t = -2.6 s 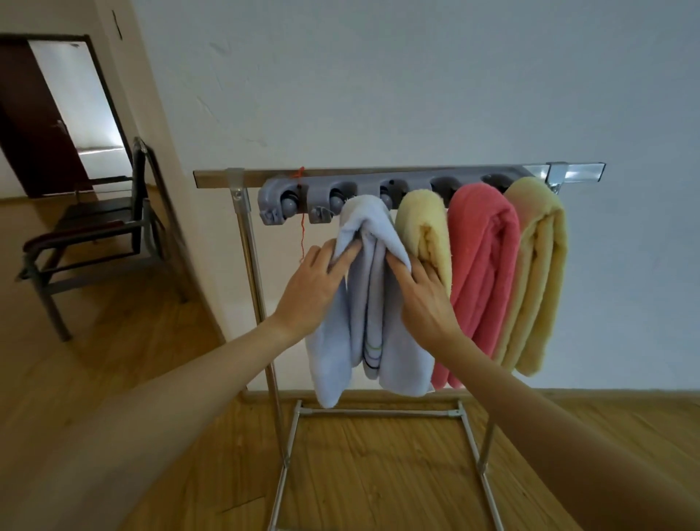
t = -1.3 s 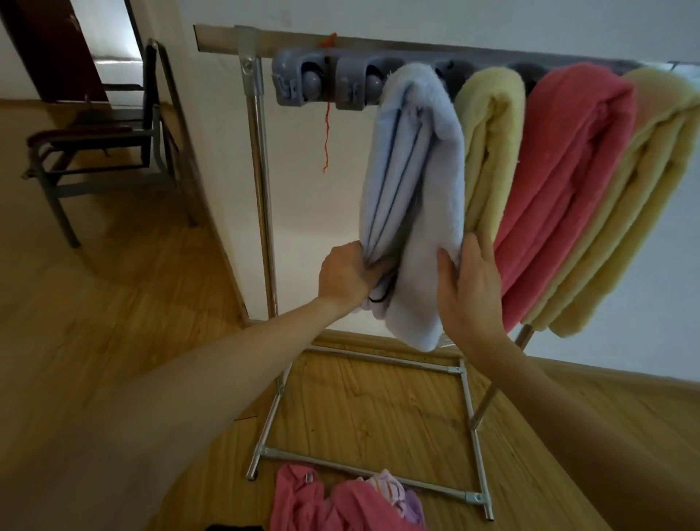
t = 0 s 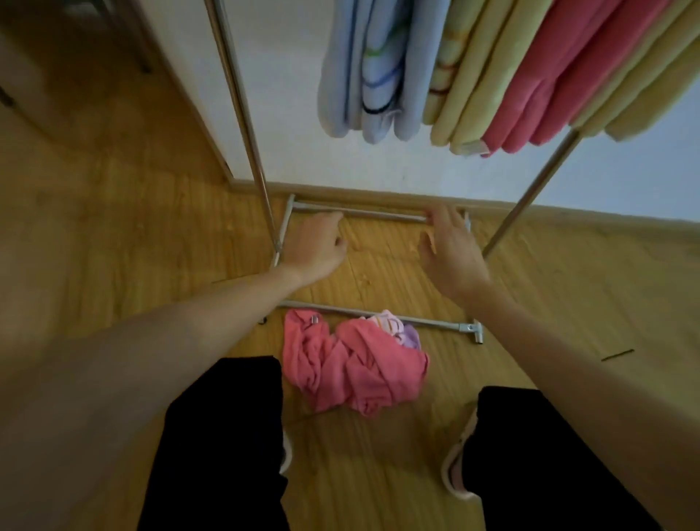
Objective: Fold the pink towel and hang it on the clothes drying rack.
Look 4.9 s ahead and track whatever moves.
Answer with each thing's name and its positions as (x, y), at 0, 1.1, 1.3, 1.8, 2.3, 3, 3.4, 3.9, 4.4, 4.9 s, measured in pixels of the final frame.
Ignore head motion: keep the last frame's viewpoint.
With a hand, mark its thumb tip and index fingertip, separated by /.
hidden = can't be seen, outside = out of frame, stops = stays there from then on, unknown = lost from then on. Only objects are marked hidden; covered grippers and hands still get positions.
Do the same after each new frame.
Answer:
pink towel: (372, 367) (367, 360) (364, 359) (368, 364) (397, 459) outside outside hidden hidden hidden
left hand: (343, 237)/(340, 213) (348, 333)/(346, 329) (342, 337)/(344, 334) (354, 330)/(356, 324) (365, 337)/(353, 334) (366, 334)/(355, 327) (239, 268)/(221, 257) (388, 249)/(391, 252) outside/(457, 374) (393, 386)/(415, 439)
right hand: (428, 236)/(425, 209) (396, 351)/(398, 346) (385, 359)/(392, 366) (378, 393)/(391, 398) (414, 432)/(407, 412) (436, 497)/(435, 463) (496, 482)/(516, 481) unknown

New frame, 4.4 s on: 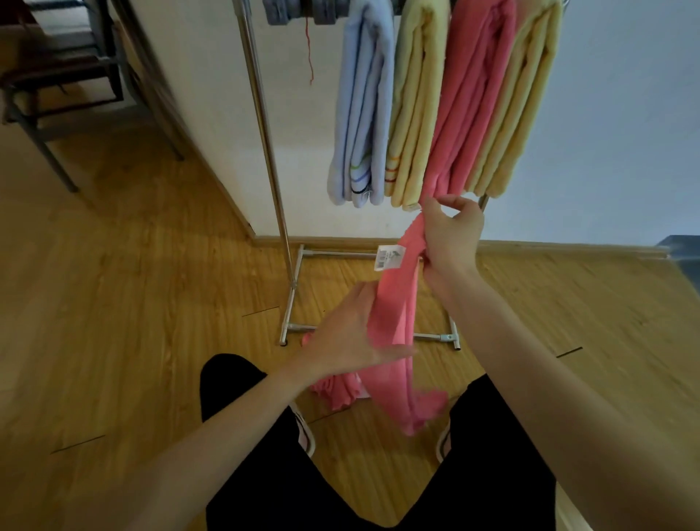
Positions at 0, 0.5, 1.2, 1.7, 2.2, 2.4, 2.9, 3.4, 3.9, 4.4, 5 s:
pink towel: (396, 323) (396, 317) (368, 336) (370, 337) (337, 336) (334, 330) (342, 326) (363, 338) (370, 335) (394, 345) (394, 346)
left hand: (418, 350)/(393, 290) (369, 289)/(375, 299) (340, 309)/(342, 315) (359, 267)/(369, 269) (342, 249)/(352, 252) (333, 243)/(345, 249) (348, 240)/(359, 244) (326, 252)/(332, 255) (313, 270)/(314, 273) (340, 302)/(333, 304) (354, 342)/(391, 349)
right hand: (426, 198)/(434, 197) (464, 211)/(465, 205) (449, 248)/(449, 248) (429, 297)/(426, 280) (399, 318)/(395, 316) (383, 325)/(380, 319) (350, 351)/(344, 332) (405, 309)/(407, 306) (444, 282)/(440, 283) (452, 266)/(437, 261) (439, 259)/(424, 255)

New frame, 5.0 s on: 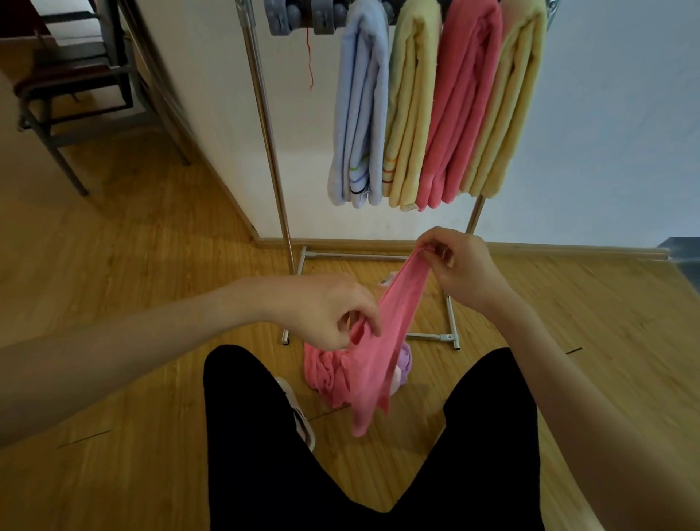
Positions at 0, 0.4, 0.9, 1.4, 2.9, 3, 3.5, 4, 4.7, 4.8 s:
pink towel: (385, 334) (390, 332) (383, 330) (367, 331) (378, 282) (375, 290) (342, 310) (343, 320) (346, 207) (340, 180)
left hand: (347, 328)/(382, 335) (380, 327)/(373, 325) (397, 269)/(393, 270) (396, 256)/(382, 260) (350, 319)/(351, 317) (345, 310)/(346, 314) (363, 279)/(368, 280) (367, 274)/(373, 278) (312, 177)/(323, 183) (308, 150)/(320, 166)
right hand: (430, 253)/(415, 249) (421, 252)/(411, 246) (412, 253)/(413, 246) (402, 261)/(397, 251) (438, 201)/(437, 186) (450, 225)/(452, 212) (422, 326)/(426, 307) (383, 299)/(362, 293) (390, 197)/(392, 183) (393, 167)/(385, 145)

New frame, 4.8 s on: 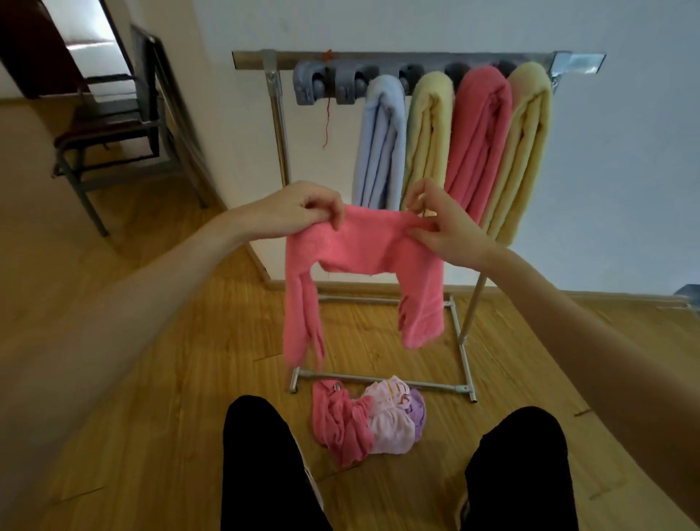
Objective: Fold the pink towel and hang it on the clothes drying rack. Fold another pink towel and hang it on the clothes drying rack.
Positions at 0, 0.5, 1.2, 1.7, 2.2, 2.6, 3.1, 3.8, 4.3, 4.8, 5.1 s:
pink towel: (363, 241) (327, 99) (302, 110) (318, 124) (326, 135) (331, 165) (307, 205) hidden hidden hidden hidden
left hand: (334, 213)/(345, 229) (305, 129)/(331, 107) (315, 80)/(328, 51) (329, 103)/(343, 77) (330, 159)/(327, 137) (337, 220)/(329, 212) (297, 228)/(293, 223) (328, 353)/(327, 347) (327, 385)/(325, 385) (335, 379)/(328, 382) (332, 376)/(330, 378)
right hand: (414, 229)/(407, 209) (386, 139)/(365, 136) (354, 121)/(358, 74) (350, 112)/(356, 86) (349, 161)/(346, 122) (355, 202)/(364, 178) (338, 228)/(348, 208) (387, 356)/(385, 337) (361, 402)/(357, 394) (349, 409)/(348, 400) (355, 412)/(353, 408)

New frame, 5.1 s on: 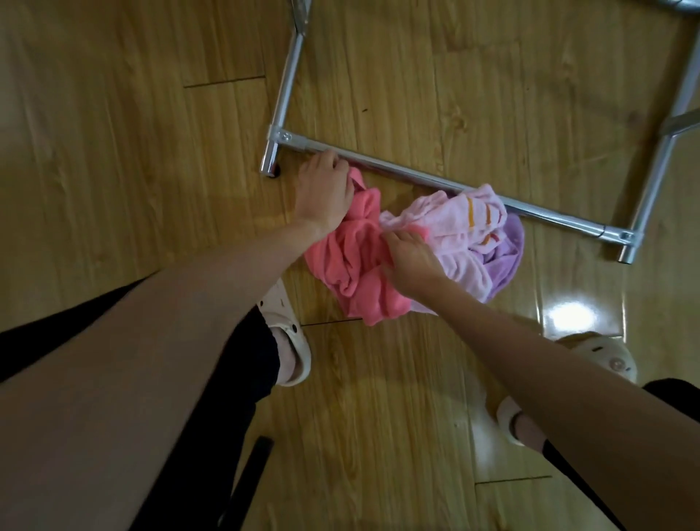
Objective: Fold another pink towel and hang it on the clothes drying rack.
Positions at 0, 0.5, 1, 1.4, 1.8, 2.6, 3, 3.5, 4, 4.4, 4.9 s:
pink towel: (355, 254) (462, 476) hidden hidden hidden hidden hidden hidden hidden hidden hidden
left hand: (349, 172)/(345, 173) (433, 182)/(421, 209) unknown
right hand: (386, 254)/(384, 240) (451, 279)/(488, 208) unknown

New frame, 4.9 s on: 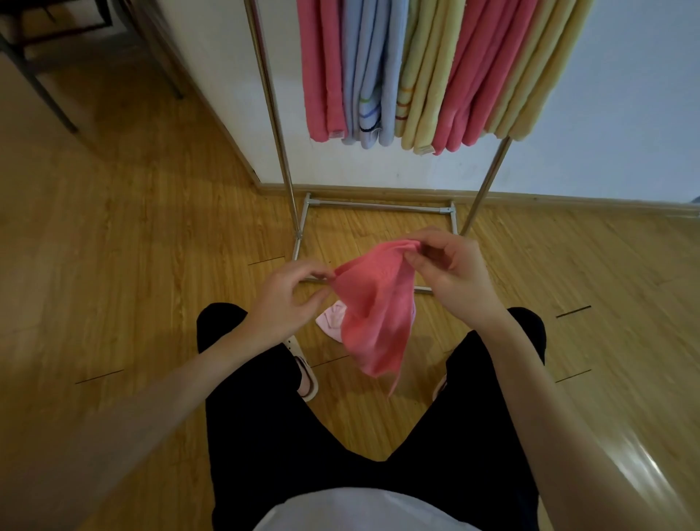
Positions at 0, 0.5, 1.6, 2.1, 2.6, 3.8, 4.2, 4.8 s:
pink towel: (378, 304) (398, 304) (408, 297) (421, 300) (396, 295) (382, 271) (381, 251) (389, 252)
left hand: (332, 289)/(337, 275) (350, 282)/(353, 270) (373, 277)/(391, 279) (382, 290)/(383, 288) (412, 304)/(409, 293) (420, 195)/(412, 129) (368, 291)/(362, 266) (350, 267)/(352, 268)
right hand: (406, 252)/(392, 240) (438, 250)/(425, 238) (482, 197)/(471, 180) (469, 205)/(459, 192) (450, 212)/(439, 200) (421, 183)/(418, 164) (407, 167)/(405, 148) (496, 205)/(500, 196)

